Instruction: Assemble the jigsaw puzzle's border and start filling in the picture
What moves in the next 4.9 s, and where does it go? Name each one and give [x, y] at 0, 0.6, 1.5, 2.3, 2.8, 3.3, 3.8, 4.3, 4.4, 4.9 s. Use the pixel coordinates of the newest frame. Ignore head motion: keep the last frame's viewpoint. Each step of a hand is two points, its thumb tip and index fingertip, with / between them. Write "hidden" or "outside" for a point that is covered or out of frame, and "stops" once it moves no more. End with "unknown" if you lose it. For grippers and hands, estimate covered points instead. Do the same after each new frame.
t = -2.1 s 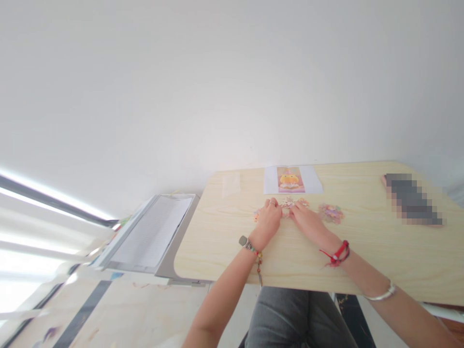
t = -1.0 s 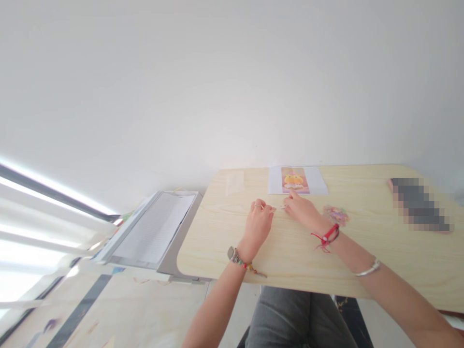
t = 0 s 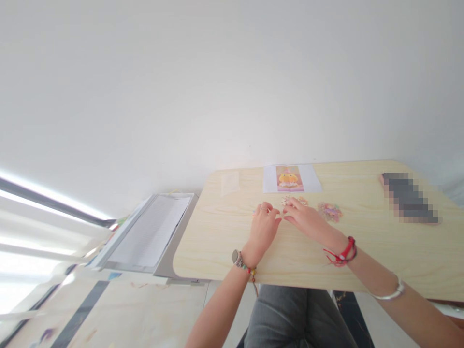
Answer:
small pink-purple puzzle piece: [280, 216] [329, 209] hidden hidden hidden hidden hidden hidden hidden hidden
small orange puzzle piece: hidden hidden hidden [285, 208] [287, 221] [287, 218] [260, 211] hidden hidden hidden
left hand: [278, 219]/[279, 214] [322, 207]/[323, 209] [275, 207]/[275, 204] [279, 209]/[281, 210] [280, 220]/[281, 222] [281, 216]/[282, 219] [254, 213]/[257, 214] [263, 211]/[263, 210] [266, 211]/[266, 210] [274, 211]/[275, 209]
right hand: [287, 216]/[284, 217] [335, 209]/[332, 216] [288, 201]/[290, 205] [289, 208]/[291, 217] [293, 220]/[292, 223] [295, 216]/[294, 220] [272, 210]/[271, 215] [291, 205]/[288, 205] stops

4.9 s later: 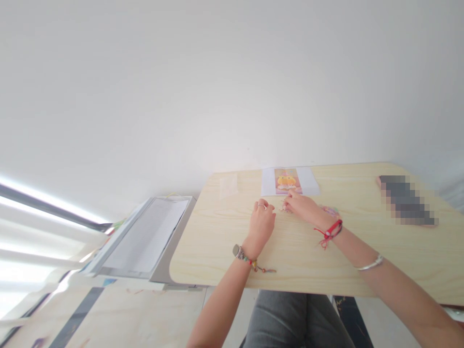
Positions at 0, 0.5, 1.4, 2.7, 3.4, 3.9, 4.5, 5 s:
small orange puzzle piece: hidden [284, 207] [281, 221] hidden hidden hidden hidden hidden
small pink-purple puzzle piece: hidden hidden hidden hidden [283, 224] [281, 223] [313, 211] hidden
left hand: [273, 214]/[274, 212] [273, 213]/[275, 211] [272, 219]/[275, 221] [266, 213]/[268, 212] [273, 224]/[276, 226] [270, 221]/[273, 224] [306, 208]/[307, 210] [279, 206]/[281, 205]
right hand: [287, 207]/[288, 209] [286, 208]/[286, 211] [287, 220]/[287, 224] [283, 207]/[285, 209] [288, 219]/[286, 223] [286, 221]/[284, 226] [322, 210]/[320, 215] [325, 207]/[323, 211]

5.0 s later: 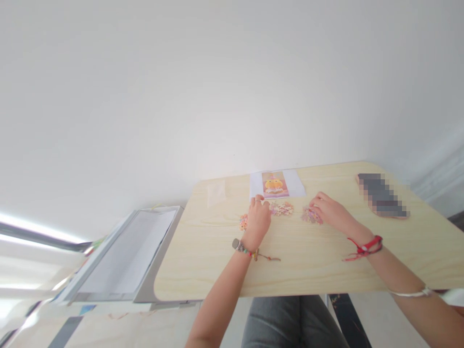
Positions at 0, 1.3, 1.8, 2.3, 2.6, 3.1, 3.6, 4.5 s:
small purple puzzle piece: hidden [275, 215] [276, 218] [316, 211] hidden hidden hidden hidden
left hand: [268, 210]/[270, 208] [269, 216]/[270, 217] [271, 221]/[271, 216] [311, 212]/[309, 209] [279, 218]/[279, 214] [274, 218]/[274, 214] [275, 216]/[276, 217] [276, 228]/[279, 227]
right hand: [312, 207]/[310, 212] [280, 213]/[278, 217] [279, 217]/[278, 219] [318, 211]/[316, 213] [315, 212]/[311, 213] [285, 213]/[284, 216] [282, 214]/[281, 218] [284, 227]/[284, 229]

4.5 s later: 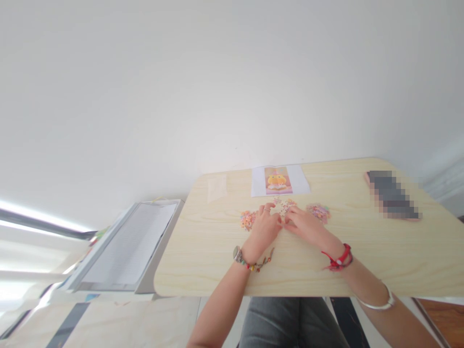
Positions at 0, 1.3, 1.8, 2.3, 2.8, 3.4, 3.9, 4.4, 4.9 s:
small pink puzzle piece: hidden hidden hidden [281, 211] [289, 209] [289, 210] [330, 211] [316, 211] hidden
left hand: [278, 225]/[281, 224] [278, 217]/[276, 212] [278, 216]/[278, 214] [278, 211]/[276, 213] [282, 214]/[282, 211] [284, 215]/[284, 210] [278, 215]/[276, 209] [281, 214]/[279, 210] [275, 210]/[277, 211]
right hand: [286, 225]/[286, 227] [300, 216]/[295, 217] [285, 214]/[286, 218] [286, 211]/[284, 218] [289, 207]/[287, 213] [294, 208]/[291, 212] [331, 211]/[330, 215] [322, 215]/[318, 218] [288, 212]/[284, 213]

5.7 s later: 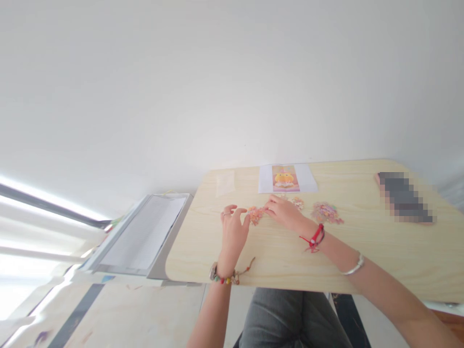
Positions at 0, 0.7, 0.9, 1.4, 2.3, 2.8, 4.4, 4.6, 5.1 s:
small red-orange puzzle piece: hidden hidden hidden [282, 192] [282, 206] [281, 209] hidden hidden hidden
left hand: [248, 214]/[248, 212] [273, 215]/[274, 211] [279, 207]/[282, 203] [276, 194]/[278, 195] [277, 207]/[275, 207] [275, 207]/[276, 209] [260, 220]/[265, 216] [274, 220]/[277, 218] [269, 220]/[272, 222]
right hand: [266, 210]/[266, 213] [299, 203]/[297, 206] [296, 206]/[296, 208] [286, 194]/[284, 198] [287, 205]/[287, 209] [290, 207]/[289, 211] [289, 213]/[291, 214] [285, 219]/[286, 221] [281, 221]/[280, 222]

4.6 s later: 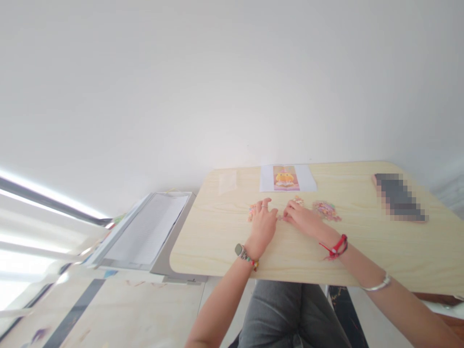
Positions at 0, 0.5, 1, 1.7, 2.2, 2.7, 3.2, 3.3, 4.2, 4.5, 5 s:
small orange-pink puzzle piece: [281, 217] [277, 220] [249, 222] hidden hidden hidden hidden hidden hidden hidden hidden
small orange-pink puzzle piece: hidden hidden hidden hidden [291, 205] [286, 228] [288, 228] [285, 224] hidden hidden hidden
left hand: [275, 217]/[277, 216] [269, 217]/[272, 220] [241, 222]/[244, 225] [264, 221]/[271, 217] [269, 223]/[274, 218] [278, 226]/[281, 228] [279, 225]/[281, 229] [275, 221]/[278, 224] [244, 216]/[247, 214] [265, 218]/[269, 214] [271, 221]/[274, 216]

